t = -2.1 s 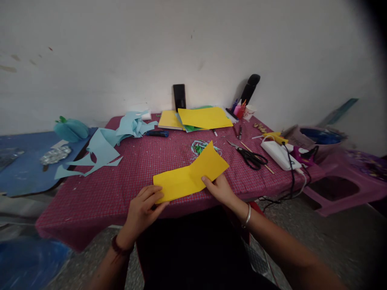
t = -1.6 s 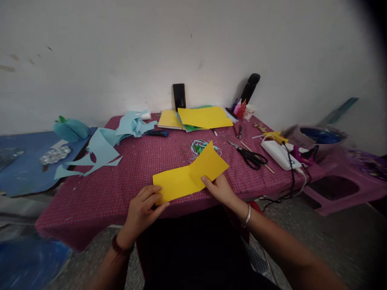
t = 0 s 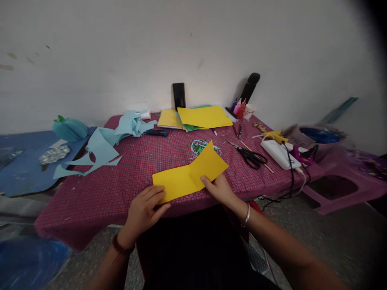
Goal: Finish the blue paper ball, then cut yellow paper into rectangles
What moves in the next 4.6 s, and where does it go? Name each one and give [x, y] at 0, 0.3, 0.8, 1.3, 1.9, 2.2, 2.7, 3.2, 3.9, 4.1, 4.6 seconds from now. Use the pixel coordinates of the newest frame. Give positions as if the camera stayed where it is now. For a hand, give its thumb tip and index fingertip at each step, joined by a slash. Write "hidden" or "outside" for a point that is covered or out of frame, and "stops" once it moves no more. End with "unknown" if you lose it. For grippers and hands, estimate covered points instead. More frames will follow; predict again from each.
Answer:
yellow paper piece: [191, 177] [191, 177] [191, 177] [191, 177] [192, 178] [199, 173] [213, 180] [209, 218] [197, 200] [183, 190] [168, 190]
black-handled scissors: [249, 156] [249, 156] [249, 156] [249, 156] [249, 156] [249, 156] [249, 156] [249, 156] [249, 156] [243, 149] [245, 150]
left hand: [166, 204]/[166, 195] [166, 204]/[166, 196] [166, 204]/[166, 196] [166, 204]/[166, 196] [164, 197]/[165, 195] [176, 171]/[175, 164] [207, 203]/[207, 201] [205, 208]/[201, 194] [191, 196]/[190, 193] [177, 186]/[179, 188] [160, 181]/[161, 182]
right hand: [202, 177]/[199, 172] [202, 177]/[200, 172] [202, 178]/[200, 172] [202, 178]/[200, 172] [204, 176]/[200, 173] [212, 169]/[209, 166] [223, 169]/[217, 165] [213, 191]/[214, 194] [225, 176]/[219, 159] [246, 158]/[243, 149] [250, 157]/[250, 149]

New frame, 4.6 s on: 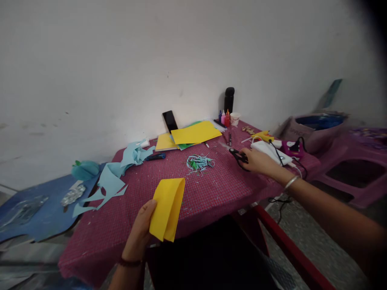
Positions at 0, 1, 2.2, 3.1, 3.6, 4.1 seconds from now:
yellow paper piece: [167, 209] [163, 224] [175, 233] [157, 214] [166, 211] [145, 181]
black-handled scissors: [237, 155] [211, 217] [213, 224] [228, 166] [234, 168] [234, 168]
left hand: [159, 202]/[161, 202] [150, 227]/[154, 223] [163, 231]/[169, 230] [156, 211]/[158, 208] [165, 208]/[167, 204] [147, 180]/[149, 179]
right hand: [240, 162]/[239, 154] [223, 211]/[204, 223] [217, 217]/[202, 232] [225, 175]/[221, 170] [182, 201]/[176, 197] unknown

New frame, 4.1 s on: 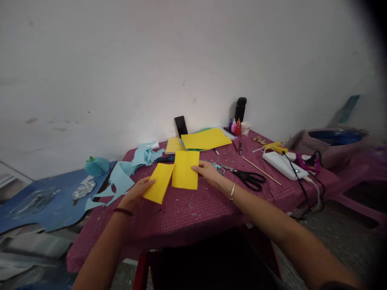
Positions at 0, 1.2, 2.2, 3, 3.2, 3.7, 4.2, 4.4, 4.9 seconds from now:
yellow paper rectangle: hidden [184, 177] [183, 173] [192, 176] [192, 177] [192, 179] [189, 178] [186, 176] [186, 182]
left hand: [158, 181]/[158, 181] [178, 176]/[177, 171] [180, 174]/[176, 171] [186, 177]/[187, 177] [192, 182]/[187, 180] [191, 184]/[184, 165] [184, 175]/[179, 178] [184, 177]/[182, 180] [180, 189]/[183, 184]

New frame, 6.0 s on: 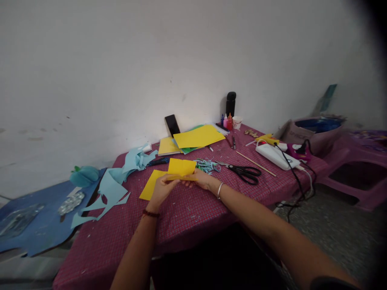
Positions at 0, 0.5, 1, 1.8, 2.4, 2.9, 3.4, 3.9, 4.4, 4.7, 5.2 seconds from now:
yellow paper piece: [151, 184] [151, 184] [151, 184] [151, 184] [151, 184] [158, 185] [161, 176] [169, 178] [175, 180] [179, 181] [184, 170]
yellow paper rectangle: [181, 170] [180, 169] [180, 173] [181, 175] [180, 173] [187, 179] [187, 178] [186, 178] [186, 177] [186, 179] [186, 169]
left hand: [179, 180]/[179, 177] [177, 178]/[178, 176] [178, 178]/[177, 177] [178, 176]/[176, 176] [145, 169]/[153, 169] [156, 183]/[148, 174] [160, 177]/[159, 172] [175, 177]/[174, 172] unknown
right hand: [182, 178]/[182, 180] [183, 176]/[179, 173] [181, 177]/[177, 172] [181, 177]/[176, 172] [188, 168]/[187, 166] [188, 166]/[188, 165] [189, 166]/[189, 165] [189, 165]/[188, 163] [190, 166]/[190, 162] stops

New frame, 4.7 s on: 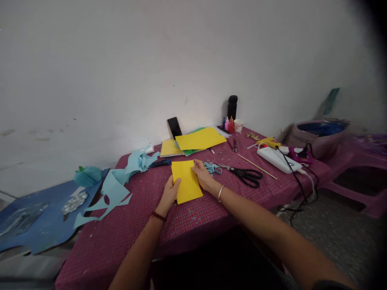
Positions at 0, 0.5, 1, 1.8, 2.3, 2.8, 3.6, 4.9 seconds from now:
yellow paper piece: [181, 181] [186, 171] [181, 170] [178, 178] [179, 179] [148, 167] [148, 172] [152, 176]
yellow paper rectangle: [187, 180] [188, 170] [181, 169] [178, 178] [179, 178] [149, 170] [153, 185] [154, 190]
left hand: [182, 178]/[181, 175] [184, 182]/[180, 173] [178, 177]/[176, 170] [178, 183]/[176, 174] [175, 178]/[173, 176] [147, 172]/[145, 169] [150, 181]/[148, 182] [151, 183]/[150, 186]
right hand: [191, 169]/[193, 162] [191, 166]/[192, 162] [190, 169]/[188, 164] [185, 178]/[185, 171] [188, 175]/[185, 171] [195, 155]/[194, 154] [188, 152]/[185, 147] [184, 166]/[183, 169]

